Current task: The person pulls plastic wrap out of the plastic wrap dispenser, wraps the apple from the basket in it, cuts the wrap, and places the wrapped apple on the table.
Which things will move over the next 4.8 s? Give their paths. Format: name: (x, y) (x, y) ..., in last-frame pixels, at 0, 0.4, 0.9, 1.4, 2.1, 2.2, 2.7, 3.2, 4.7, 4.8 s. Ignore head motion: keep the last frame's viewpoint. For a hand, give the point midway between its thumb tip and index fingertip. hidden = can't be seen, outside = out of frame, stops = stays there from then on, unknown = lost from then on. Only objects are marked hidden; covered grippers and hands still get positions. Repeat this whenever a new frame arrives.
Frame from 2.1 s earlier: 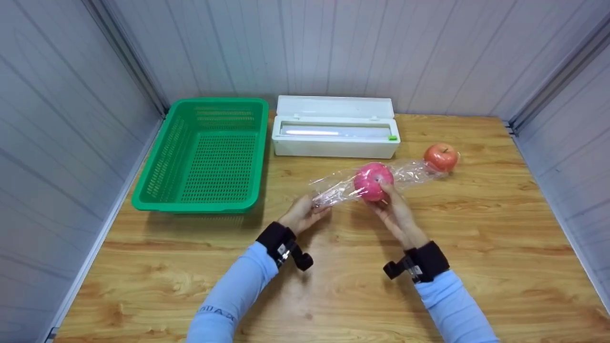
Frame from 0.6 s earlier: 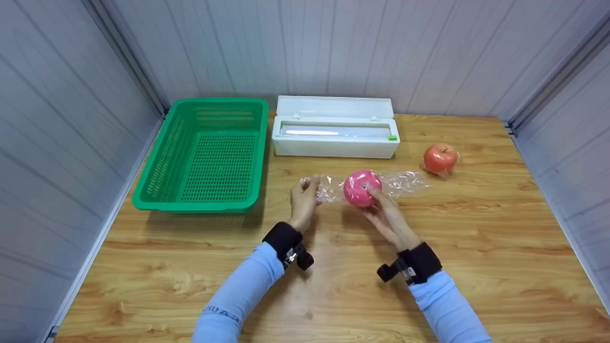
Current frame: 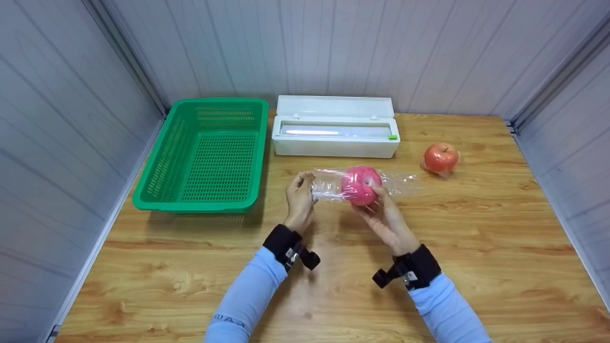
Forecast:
pink apple: (361, 185) (349, 187) (342, 195) (352, 189) (345, 195) (345, 195) (342, 200) (339, 202) (317, 215) (318, 215)
clear plastic wrap sheet: (359, 185) (357, 187) (360, 191) (365, 187) (368, 191) (369, 192) (365, 195) (364, 195) (349, 209) (350, 210)
left hand: (309, 173) (313, 178) (326, 181) (307, 187) (322, 184) (323, 184) (327, 185) (325, 188) (311, 204) (312, 205)
right hand: (366, 183) (355, 184) (349, 191) (359, 185) (350, 193) (350, 194) (346, 197) (343, 199) (374, 194) (372, 202)

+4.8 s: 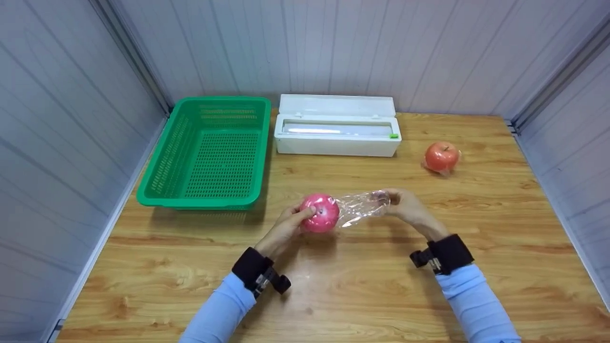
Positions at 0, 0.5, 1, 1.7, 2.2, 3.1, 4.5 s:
pink apple: (319, 212) (323, 215) (325, 215) (321, 217) (326, 214) (327, 215) (339, 215)
right hand: (373, 200) (375, 195) (371, 204) (365, 201) (364, 188) (375, 187) unknown

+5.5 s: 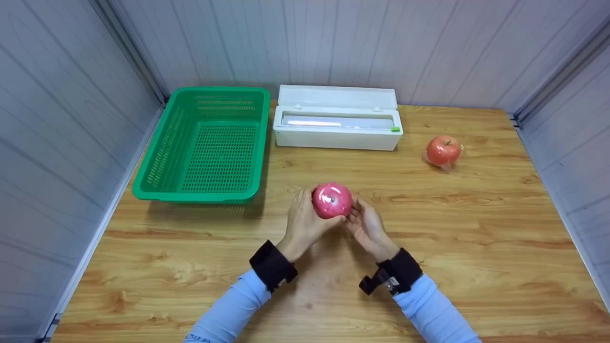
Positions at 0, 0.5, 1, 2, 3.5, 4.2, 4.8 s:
pink apple: (332, 201) (341, 209) (342, 213) (339, 207) (337, 207) (342, 202) (432, 170)
left hand: (328, 199) (336, 206) (340, 209) (322, 196) (323, 188) (324, 182) (317, 204)
right hand: (350, 196) (346, 192) (340, 195) (340, 208) (335, 205) (344, 197) (432, 170)

